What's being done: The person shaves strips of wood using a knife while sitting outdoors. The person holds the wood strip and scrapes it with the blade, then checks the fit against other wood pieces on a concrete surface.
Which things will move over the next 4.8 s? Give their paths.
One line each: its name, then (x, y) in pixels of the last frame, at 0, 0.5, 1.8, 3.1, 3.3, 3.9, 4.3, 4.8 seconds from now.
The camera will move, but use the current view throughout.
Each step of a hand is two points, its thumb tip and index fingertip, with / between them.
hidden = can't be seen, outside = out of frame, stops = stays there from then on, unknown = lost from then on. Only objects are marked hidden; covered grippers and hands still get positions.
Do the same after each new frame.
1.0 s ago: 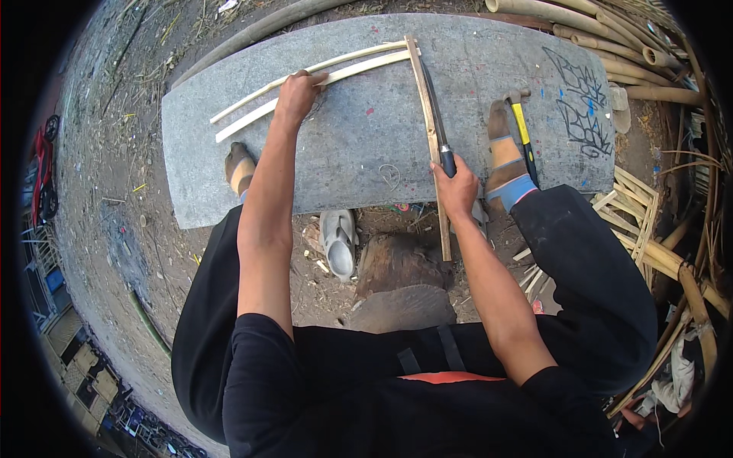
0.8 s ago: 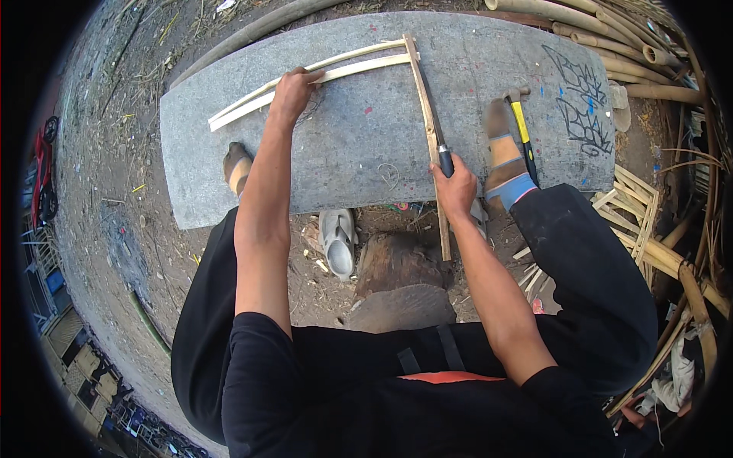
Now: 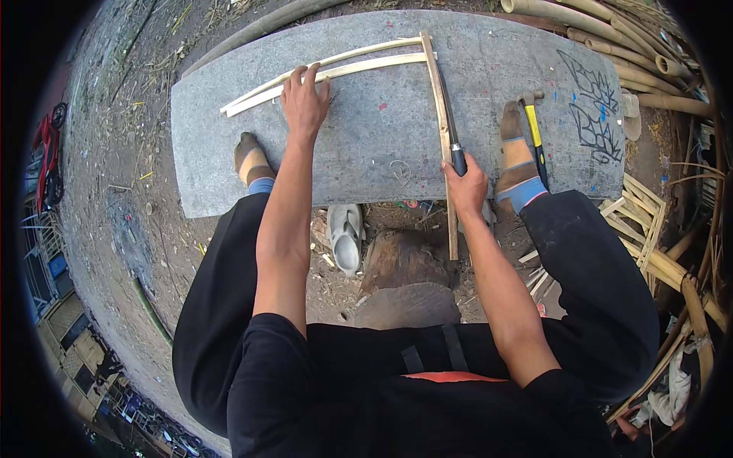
left hand: (326, 85)/(316, 66) (328, 113)/(308, 99) (390, 71)/(389, 59) (375, 68)/(388, 49) (375, 68)/(387, 49) (373, 68)/(385, 48) (372, 69)/(387, 50) (379, 67)/(387, 52)

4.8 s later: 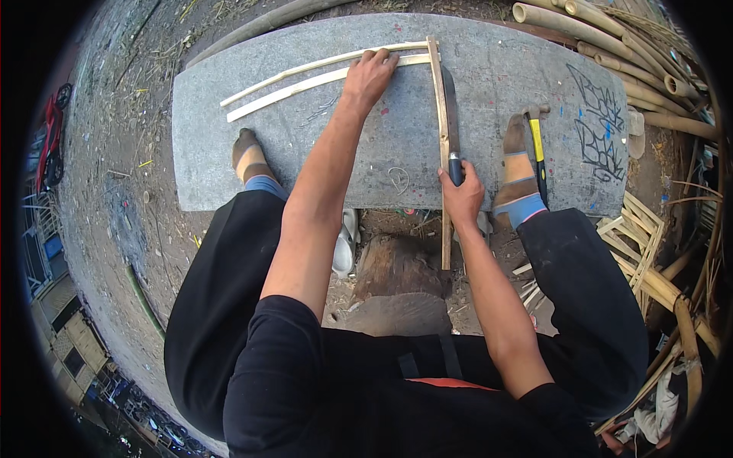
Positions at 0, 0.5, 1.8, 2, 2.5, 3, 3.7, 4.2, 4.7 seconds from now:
large knife with black handle: (452, 128) (453, 127) (455, 117) (454, 117) (475, 112) (465, 82) (473, 119) (480, 115) (474, 127)
left hand: (386, 70)/(395, 56) (383, 70)/(391, 54) (410, 102)/(406, 86) (427, 130)/(426, 115) (308, 85)/(313, 68) (251, 405)/(225, 367) (239, 351)/(204, 314) (294, 352)/(259, 322) (452, 387)/(459, 358)
right hand: (442, 172)/(459, 166) (442, 171)/(458, 165) (453, 149)/(467, 140) (452, 147)/(465, 138) (464, 148)/(481, 143) (456, 123)/(473, 116) (460, 162)/(476, 155) (458, 155)/(475, 137) (441, 158)/(449, 136)

